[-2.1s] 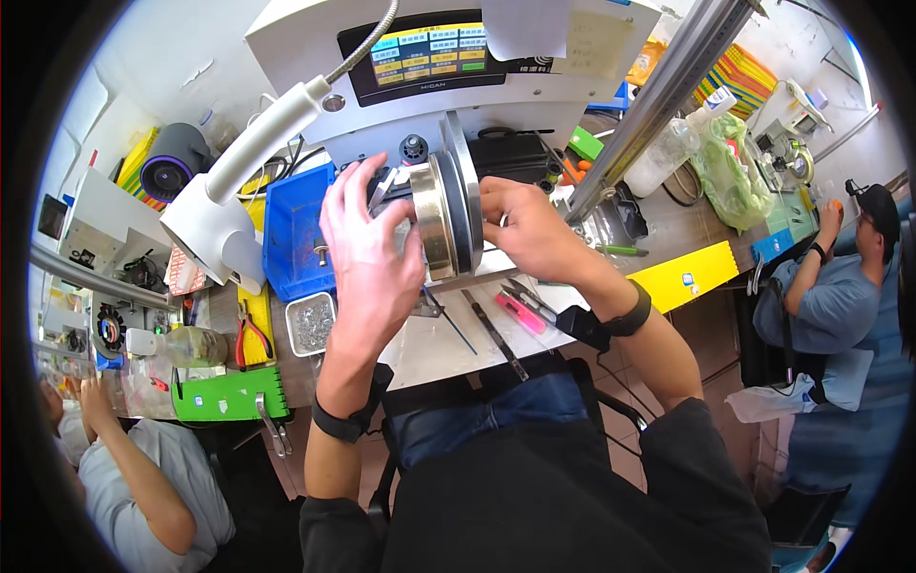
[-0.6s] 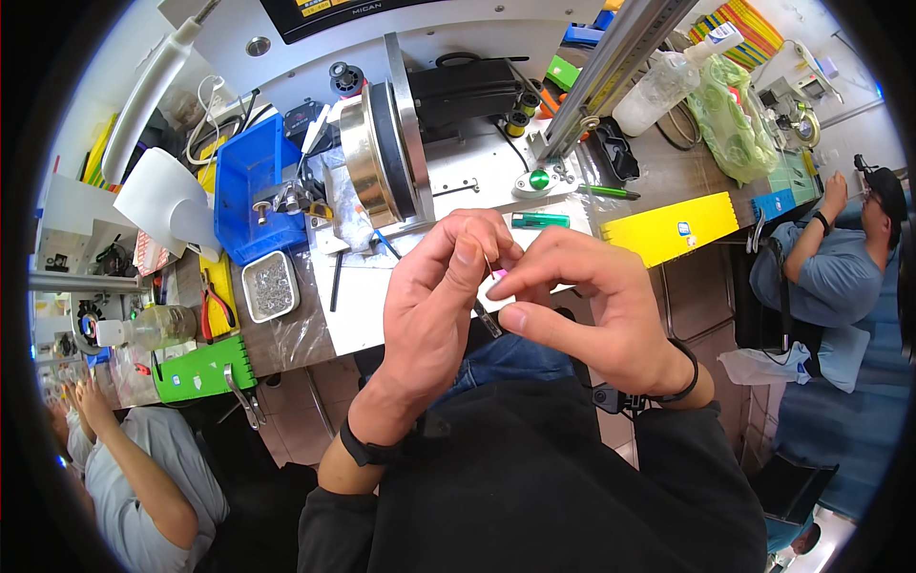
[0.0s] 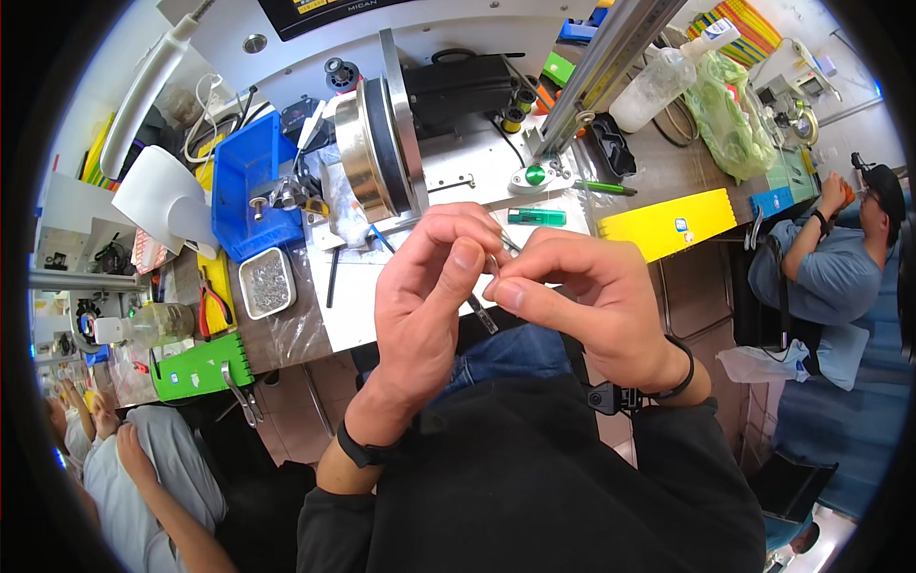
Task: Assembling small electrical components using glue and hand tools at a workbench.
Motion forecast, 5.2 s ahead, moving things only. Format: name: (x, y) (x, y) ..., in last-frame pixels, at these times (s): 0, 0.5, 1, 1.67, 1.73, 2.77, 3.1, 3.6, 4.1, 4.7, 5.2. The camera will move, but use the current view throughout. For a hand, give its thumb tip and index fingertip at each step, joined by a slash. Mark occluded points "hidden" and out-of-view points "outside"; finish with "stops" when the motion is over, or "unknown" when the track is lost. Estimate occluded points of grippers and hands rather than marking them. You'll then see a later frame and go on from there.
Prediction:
small metal hook with thin line: (494, 264) (493, 317) (492, 319) (488, 311) (492, 311) hidden hidden hidden (721, 455) (649, 337) (648, 325)
left hand: (466, 247)/(493, 247) (501, 306)/(496, 282) (431, 267)/(443, 250) (461, 277)/(471, 262) (448, 261)/(464, 247) (622, 258)/(637, 163) (630, 286)/(667, 183) (518, 276)/(479, 192) (598, 313)/(613, 293) (637, 332)/(647, 320) (647, 315)/(648, 322)
right hand: (505, 295)/(493, 286) (509, 321)/(512, 326) (505, 319)/(508, 321) (501, 325)/(505, 323) (509, 320)/(510, 317) unknown

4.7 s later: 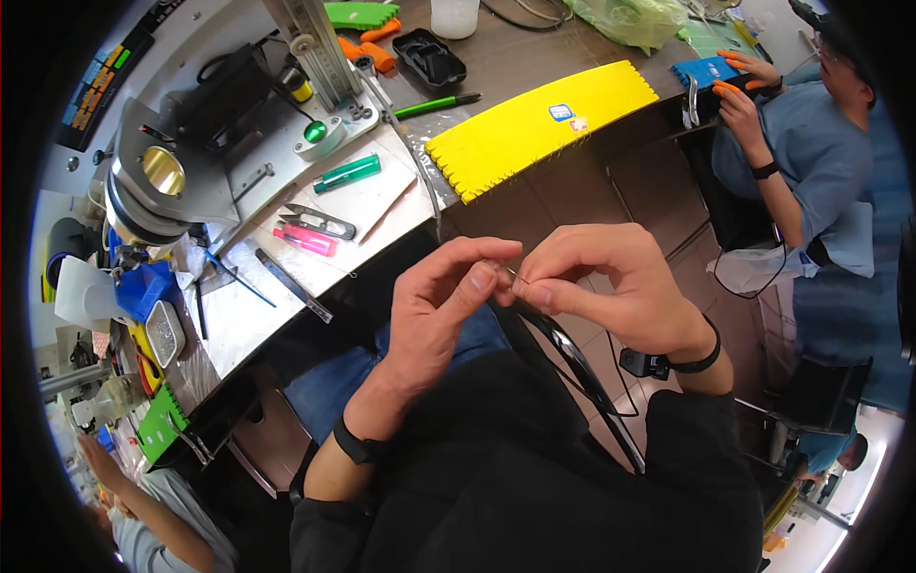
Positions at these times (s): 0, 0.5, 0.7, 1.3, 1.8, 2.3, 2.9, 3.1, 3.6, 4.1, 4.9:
small metal hook with thin line: (512, 274) (512, 257) (504, 256) (504, 248) (518, 282) (528, 277) (522, 278) (520, 278) (491, 259) (495, 262) (494, 279)
left hand: (484, 273)/(511, 250) (500, 242)/(516, 252) (486, 235)/(503, 239) (491, 239)/(505, 240) (492, 252)/(501, 240) (506, 275)/(507, 244) (505, 268)/(511, 247) (502, 272)/(506, 253) (472, 267)/(481, 244) (467, 276)/(479, 256) (475, 276)/(480, 243)
right hand: (538, 293)/(529, 289) (534, 284)/(529, 279) (535, 273)/(526, 261) (521, 270)/(510, 255) (540, 297)/(531, 285) (547, 290)/(537, 283) unknown

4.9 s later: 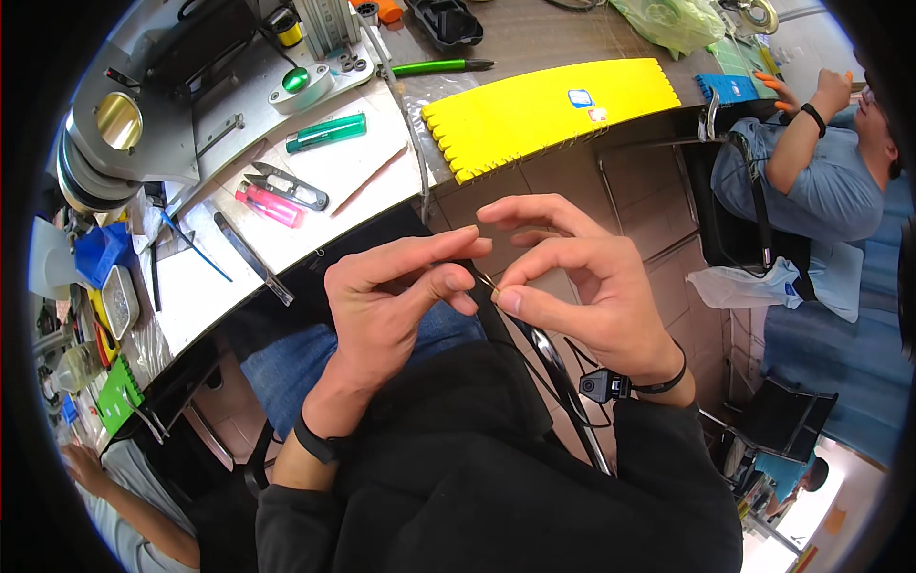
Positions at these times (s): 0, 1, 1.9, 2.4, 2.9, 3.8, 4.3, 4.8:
small metal hook with thin line: (487, 281) (470, 275) (477, 261) (477, 261) (478, 261) (480, 262) (479, 258) (526, 201)
left hand: (463, 273)/(474, 236) (457, 252)/(468, 267) (457, 238)/(477, 249) (460, 237)/(480, 249) unknown
right hand: (511, 302)/(505, 292) (494, 308)/(483, 294) (499, 285)/(486, 269) (498, 288)/(487, 267) unknown

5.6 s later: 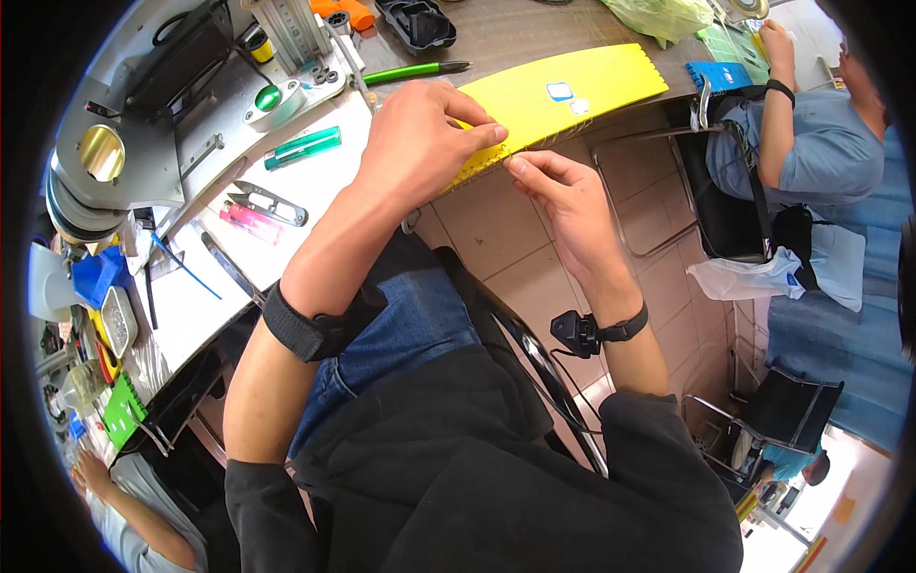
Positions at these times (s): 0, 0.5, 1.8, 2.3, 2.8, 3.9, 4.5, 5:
left hand: (496, 135)/(473, 124) (497, 143)/(477, 131) (490, 150)/(474, 136) (491, 150)/(474, 135) (492, 150)/(475, 136) (229, 183)/(237, 170) (81, 255)/(60, 251) (77, 220)/(77, 218)
right hand: (516, 165)/(505, 160) (511, 165)/(503, 163) (519, 166)/(518, 150) (521, 162)/(520, 149) (518, 167)/(518, 154) (710, 106)/(681, 74) (302, 449)/(276, 401) (272, 345)/(264, 291)

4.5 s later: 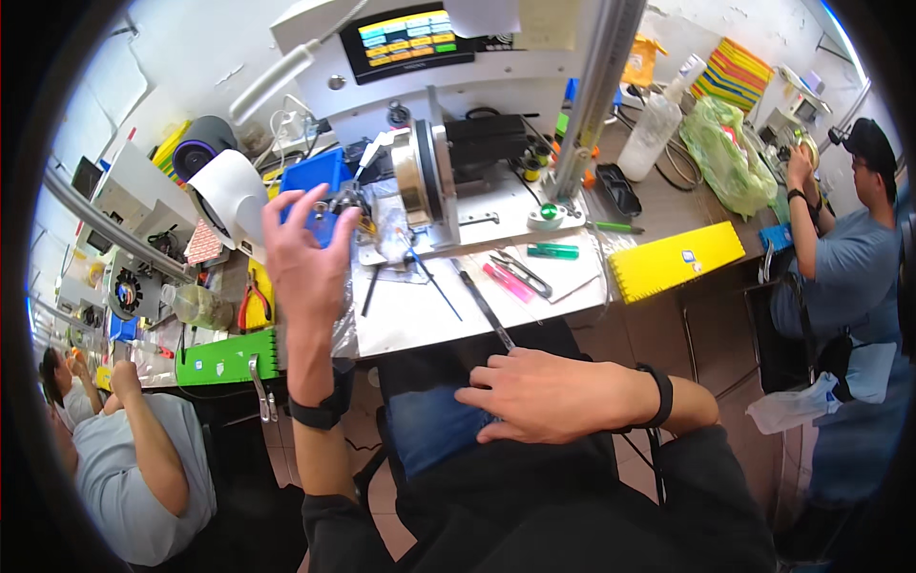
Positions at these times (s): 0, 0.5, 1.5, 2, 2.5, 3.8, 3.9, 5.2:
yellow notched foam board: hidden hidden (697, 279) (695, 290) (694, 289) (679, 301) (677, 302) (657, 307)
left hand: (350, 211)/(322, 189) (348, 184)/(340, 181) (310, 198)/(305, 180) (299, 205)/(305, 184) (306, 201)/(304, 180) (565, 355)/(575, 298) (603, 391)/(621, 327) (580, 383)/(613, 332)
right hand: (495, 438)/(481, 401) (524, 351)/(518, 321) (693, 289)/(686, 269) (690, 307)/(678, 282) (688, 308)/(675, 284) (670, 325)/(655, 304) (665, 330)/(653, 308) (649, 341)/(633, 318)

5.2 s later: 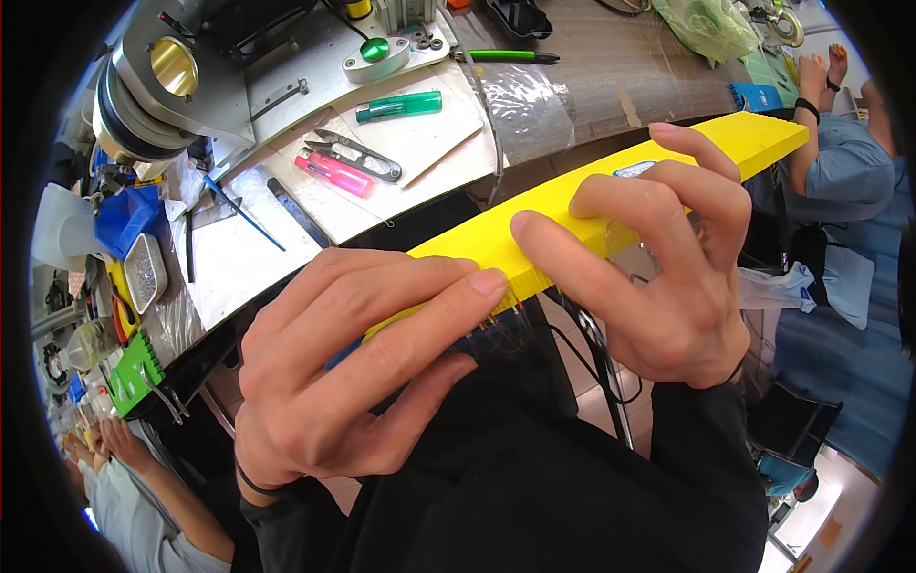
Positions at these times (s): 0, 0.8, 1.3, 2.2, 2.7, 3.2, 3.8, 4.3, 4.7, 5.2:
yellow notched foam board: (590, 205) (596, 205) (593, 206) (587, 213) (586, 217) (582, 223) (584, 221) (583, 220) (579, 217) (560, 210)
left hand: (446, 359)/(483, 283) (450, 427)/(400, 269) (468, 411)/(448, 283) (474, 402)/(462, 295) (478, 404)/(460, 302) (472, 404)/(455, 294) (470, 404)/(460, 283) (463, 398)/(461, 287) (456, 394)/(458, 290) (443, 349)/(428, 212)
right hand: (577, 262)/(538, 230) (572, 252)/(548, 218) (572, 251)/(545, 223) (577, 260)/(540, 236) (576, 267)/(537, 238) (571, 265)/(533, 246) (574, 269)/(537, 246) (572, 266)/(535, 244) (576, 264)/(534, 240) (559, 247)/(524, 217)

